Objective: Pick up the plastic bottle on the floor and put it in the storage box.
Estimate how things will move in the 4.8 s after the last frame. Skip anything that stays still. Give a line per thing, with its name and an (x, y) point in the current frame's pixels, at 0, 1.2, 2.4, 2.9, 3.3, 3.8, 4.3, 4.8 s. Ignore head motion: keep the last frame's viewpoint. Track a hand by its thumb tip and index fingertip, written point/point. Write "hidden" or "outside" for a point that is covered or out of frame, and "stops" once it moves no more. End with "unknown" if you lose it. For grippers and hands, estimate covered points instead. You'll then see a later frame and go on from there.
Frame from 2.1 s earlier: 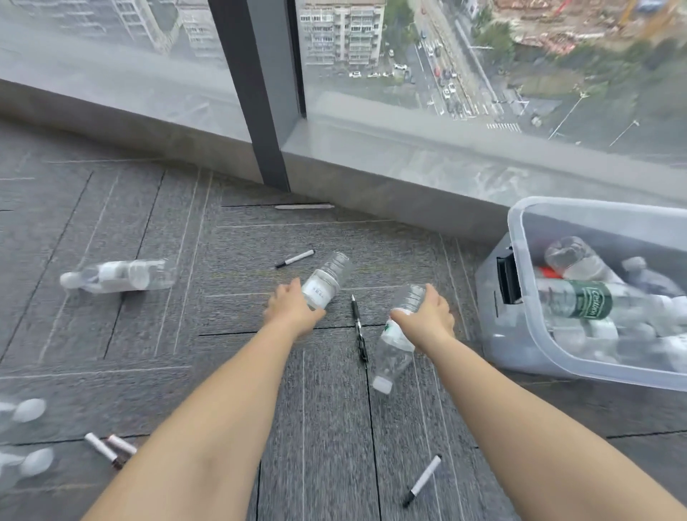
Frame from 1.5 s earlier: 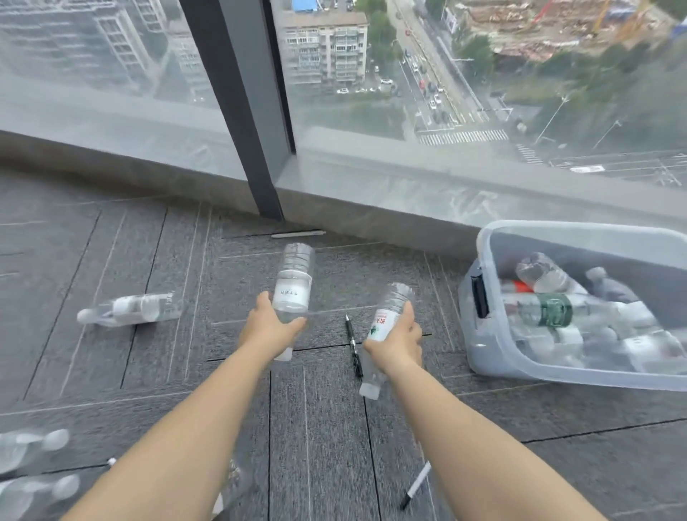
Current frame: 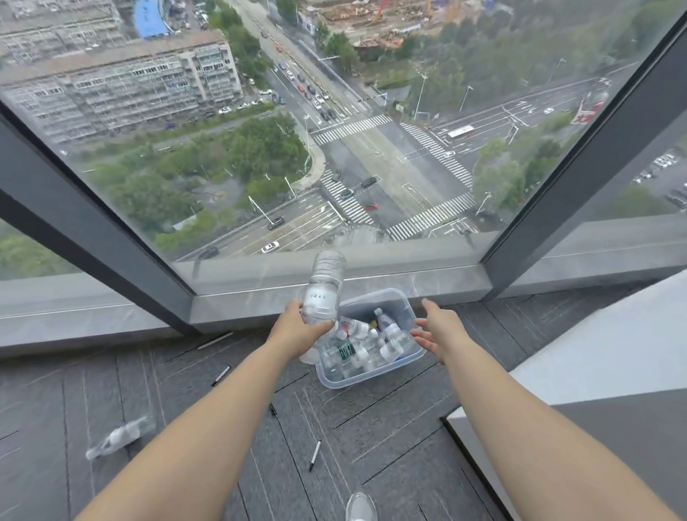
clear bottle with white label: (321, 302) (368, 318) hidden hidden hidden hidden hidden hidden
left hand: (334, 322)/(309, 305) (220, 385)/(198, 376) outside outside outside outside outside outside
right hand: (422, 303)/(422, 313) (353, 330)/(353, 334) outside outside outside outside outside outside

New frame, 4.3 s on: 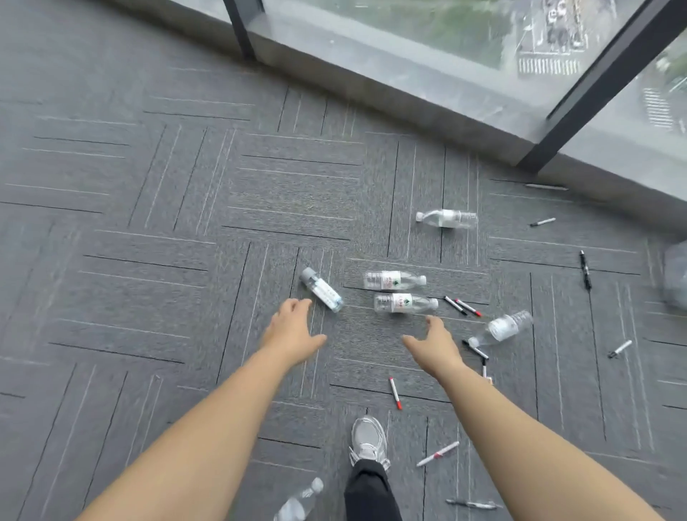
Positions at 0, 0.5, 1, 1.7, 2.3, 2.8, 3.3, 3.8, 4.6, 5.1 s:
clear bottle with wide grey cap: (322, 290) (322, 290) (322, 290) (447, 258) hidden hidden outside outside outside hidden
clear bottle with red, white and green label: (404, 304) (404, 304) (403, 310) (615, 394) hidden hidden outside outside hidden hidden
left hand: (326, 334)/(307, 298) (314, 317)/(324, 283) (320, 298)/(341, 281) (482, 276)/(472, 220) unknown
right hand: (405, 337)/(428, 318) (374, 322)/(401, 298) (395, 317)/(392, 292) (579, 425)/(631, 356) unknown

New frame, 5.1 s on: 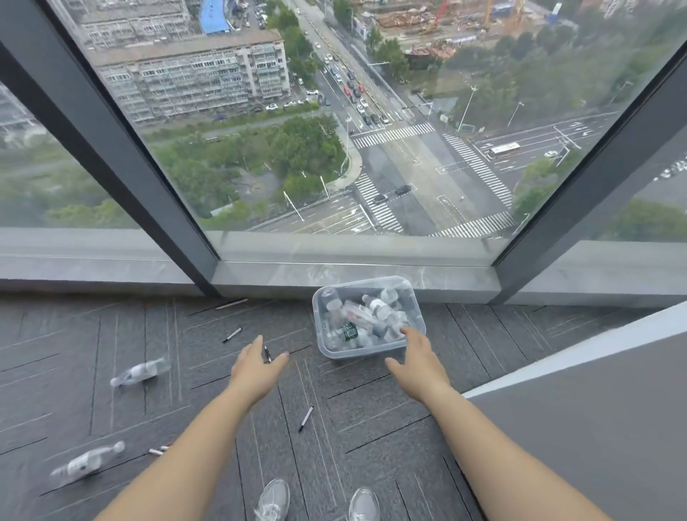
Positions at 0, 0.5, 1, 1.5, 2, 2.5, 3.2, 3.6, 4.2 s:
clear bottle with red, white and green label: (87, 463) (87, 463) (87, 463) (87, 463) (87, 463) (87, 463) (91, 466) (89, 474) outside
clear bottle with white label: (199, 458) (199, 458) (199, 458) (199, 458) (199, 458) (199, 458) (199, 462) (163, 471) outside
left hand: (285, 351)/(258, 334) (94, 451)/(73, 438) outside outside outside outside (93, 477)/(90, 451) (91, 485)/(81, 468) outside
right hand: (389, 356)/(401, 330) (259, 399)/(272, 364) outside/(116, 506) outside/(65, 510) outside/(71, 512) outside/(107, 504) (178, 470)/(191, 450) (143, 489)/(156, 463) outside

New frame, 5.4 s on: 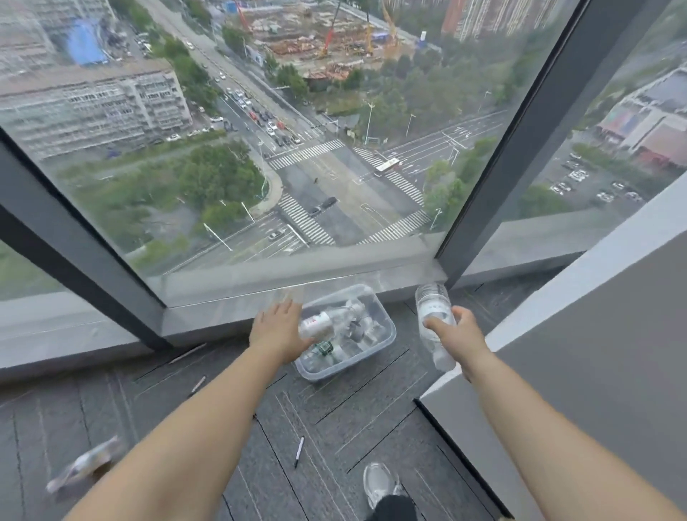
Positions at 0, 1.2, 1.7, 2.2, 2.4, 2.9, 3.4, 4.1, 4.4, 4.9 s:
clear bottle with white label: (86, 465) (86, 465) (86, 465) (86, 465) (86, 465) (86, 465) (89, 471) outside outside outside
left hand: (317, 333)/(298, 295) (271, 328)/(245, 319) outside outside outside outside outside outside outside outside
right hand: (428, 324)/(444, 312) (357, 279)/(364, 266) (210, 398)/(223, 371) outside outside/(13, 502) (76, 469)/(69, 452) (93, 474)/(89, 458) outside outside outside

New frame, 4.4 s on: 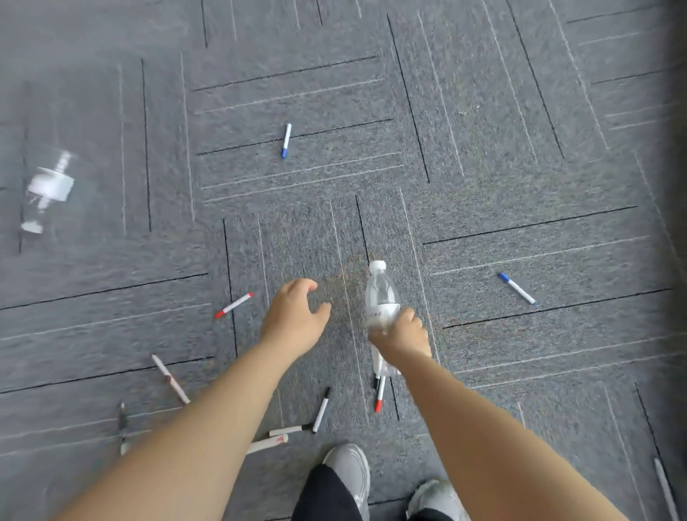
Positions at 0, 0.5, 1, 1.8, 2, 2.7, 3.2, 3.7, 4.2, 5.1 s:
clear bottle with white label: (383, 316) (128, 318) outside outside (37, 159) outside hidden hidden hidden hidden
clear bottle with white label: (49, 189) (49, 189) (49, 189) (49, 189) (52, 189) (20, 142) outside hidden hidden hidden
left hand: (326, 301)/(313, 283) outside unknown
right hand: (370, 332)/(401, 317) (26, 388)/(192, 322) outside outside (8, 164)/(57, 173) outside unknown

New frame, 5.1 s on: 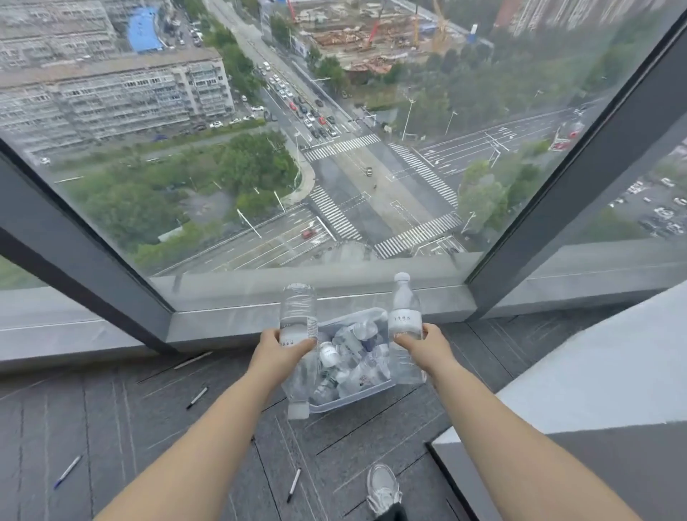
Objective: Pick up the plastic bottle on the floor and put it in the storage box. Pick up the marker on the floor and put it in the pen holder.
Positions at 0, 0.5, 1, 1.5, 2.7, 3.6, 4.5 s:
clear bottle with white label: (405, 327) (384, 327) hidden hidden hidden hidden hidden
clear bottle with white label: (298, 346) (281, 364) (307, 360) (307, 343) (307, 343) (307, 343) hidden
left hand: (312, 340)/(285, 334) (307, 333)/(280, 338) (329, 333)/(307, 334) (325, 315)/(304, 306) outside outside outside
right hand: (395, 339)/(410, 331) (378, 327)/(400, 320) (400, 332)/(416, 332) (415, 349)/(430, 351) (325, 397)/(336, 402) outside (290, 495)/(285, 491)

